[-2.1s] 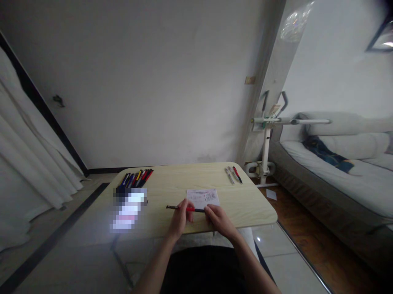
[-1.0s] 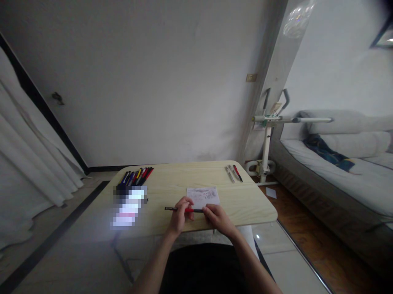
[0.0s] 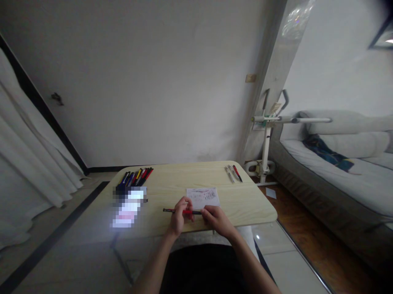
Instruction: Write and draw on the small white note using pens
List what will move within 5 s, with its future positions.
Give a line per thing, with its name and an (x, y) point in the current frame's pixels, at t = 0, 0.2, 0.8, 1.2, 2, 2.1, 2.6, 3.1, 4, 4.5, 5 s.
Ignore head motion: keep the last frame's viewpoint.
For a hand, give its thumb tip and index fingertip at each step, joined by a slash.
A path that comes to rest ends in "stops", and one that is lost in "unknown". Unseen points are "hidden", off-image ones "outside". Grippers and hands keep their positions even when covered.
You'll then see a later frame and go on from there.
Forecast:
red and black pen: (185, 212) (185, 211) (185, 211) (185, 210) (189, 211) (190, 211) (192, 206) (192, 204) stops
left hand: (187, 204)/(191, 207) (186, 203)/(193, 208) (185, 200)/(198, 205) (184, 200)/(198, 201) (193, 204)/(197, 213) (194, 205)/(197, 213) (191, 203)/(196, 213) (190, 201)/(193, 211) (187, 201)/(192, 216) (187, 200)/(192, 216) (186, 199)/(191, 213)
right hand: (203, 210)/(206, 223) (203, 209)/(206, 222) (203, 209)/(205, 222) (203, 209)/(205, 221) (207, 203)/(210, 216) (208, 203)/(210, 216) (212, 201)/(211, 213) (211, 201)/(211, 214) (208, 203)/(208, 214) stops

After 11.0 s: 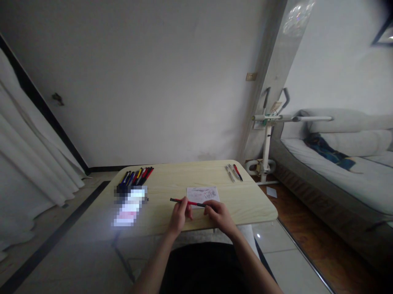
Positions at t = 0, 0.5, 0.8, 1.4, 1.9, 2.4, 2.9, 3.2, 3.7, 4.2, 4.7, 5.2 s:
left hand: (186, 199)/(190, 210) (185, 199)/(190, 211) (186, 199)/(190, 211) (186, 198)/(190, 211) (182, 208)/(183, 213) (130, 214)/(136, 209) (168, 205)/(168, 211) (190, 198)/(191, 209) (188, 200)/(189, 213) stops

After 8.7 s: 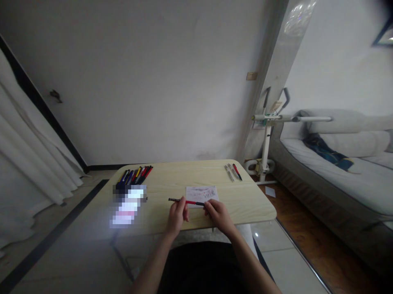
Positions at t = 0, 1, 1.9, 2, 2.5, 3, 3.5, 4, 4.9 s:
right hand: (207, 203)/(205, 213) (206, 204)/(205, 211) (205, 206)/(204, 203) (205, 205)/(204, 202) (206, 203)/(205, 212) (206, 204)/(205, 210) (207, 203)/(205, 210) (206, 204)/(206, 211) (205, 208)/(205, 204)

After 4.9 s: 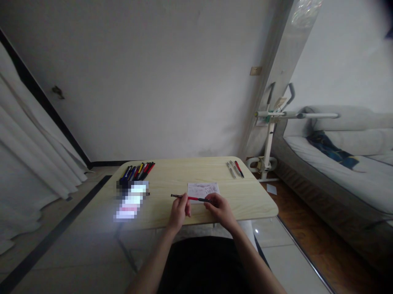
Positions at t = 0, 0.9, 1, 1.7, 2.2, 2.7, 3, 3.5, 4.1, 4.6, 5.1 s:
left hand: (187, 195)/(189, 207) (186, 195)/(189, 207) (186, 195)/(189, 207) (188, 195)/(190, 208) (189, 195)/(191, 209) (191, 193)/(192, 205) (190, 192)/(194, 203) (187, 193)/(193, 196) (187, 193)/(196, 193) stops
right hand: (207, 204)/(207, 201) (208, 200)/(208, 208) (208, 200)/(208, 207) (207, 203)/(207, 202) (208, 202)/(209, 200) (208, 191)/(208, 188) (202, 194)/(202, 190) (204, 193)/(204, 190) (205, 193)/(206, 190) (207, 193)/(208, 189) (209, 192)/(209, 189)

